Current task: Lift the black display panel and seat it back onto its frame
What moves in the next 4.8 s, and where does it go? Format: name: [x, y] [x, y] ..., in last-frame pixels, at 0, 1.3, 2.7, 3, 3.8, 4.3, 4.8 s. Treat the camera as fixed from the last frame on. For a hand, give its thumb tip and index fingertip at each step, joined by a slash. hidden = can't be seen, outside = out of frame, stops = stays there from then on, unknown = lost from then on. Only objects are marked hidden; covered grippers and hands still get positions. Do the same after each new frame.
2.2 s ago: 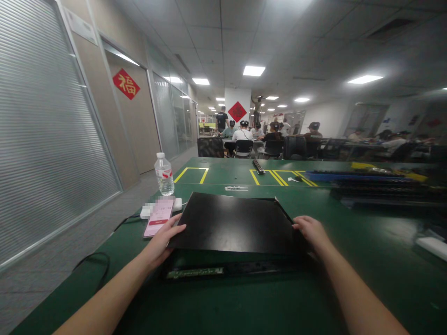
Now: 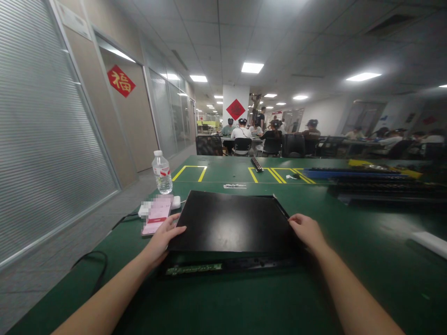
left hand: [189, 228]/[186, 214] [188, 225]/[186, 213] [185, 231]/[185, 227] stops

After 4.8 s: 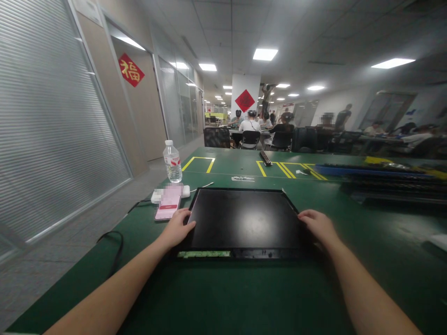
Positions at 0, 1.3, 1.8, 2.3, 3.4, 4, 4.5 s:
left hand: [195, 222]/[194, 216] [202, 236]/[203, 216] [193, 248]/[207, 225] [193, 246]/[209, 228] [193, 220]/[201, 217] [186, 223]/[200, 218] [185, 223]/[197, 220]

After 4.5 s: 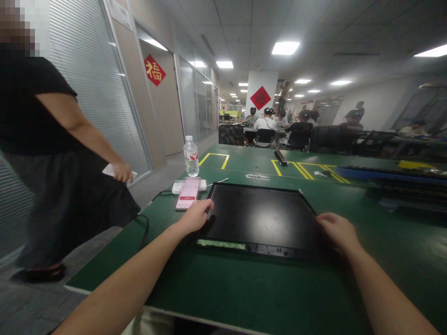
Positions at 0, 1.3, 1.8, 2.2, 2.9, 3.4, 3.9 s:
left hand: [201, 214]/[213, 212] [202, 212]/[212, 204] [200, 213]/[213, 204] [204, 211]/[211, 198] [207, 202]/[206, 193] [213, 200]/[211, 196] [213, 204]/[215, 195]

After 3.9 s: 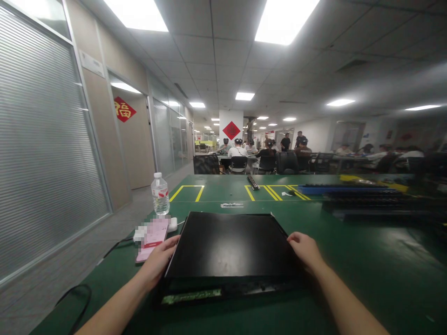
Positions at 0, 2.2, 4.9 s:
left hand: [186, 245]/[188, 234] [189, 252]/[189, 237] [182, 266]/[195, 259]

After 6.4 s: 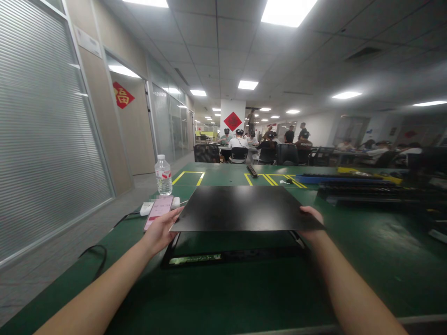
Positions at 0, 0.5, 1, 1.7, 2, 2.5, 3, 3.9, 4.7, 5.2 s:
black display panel: [243, 207] [235, 212] [224, 210] [231, 216] [232, 218] [233, 219] stops
left hand: [181, 212]/[187, 206] [180, 217]/[186, 206] [176, 215]/[182, 200] [188, 224]/[191, 205] [189, 225]/[193, 206] [190, 228]/[196, 209] [191, 229]/[194, 213] stops

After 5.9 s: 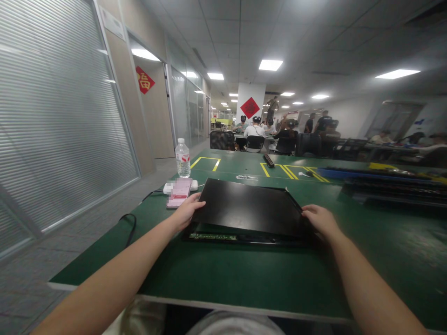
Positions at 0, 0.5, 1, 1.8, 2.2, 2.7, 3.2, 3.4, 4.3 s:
left hand: [208, 204]/[207, 194] [208, 206]/[209, 195] [208, 205]/[209, 195] [206, 212]/[208, 207] stops
right hand: [305, 213]/[301, 211] [304, 213]/[301, 211] [305, 213]/[301, 211] [304, 213]/[301, 213] [305, 213]/[303, 214] [306, 213]/[301, 210] [309, 219]/[304, 211] stops

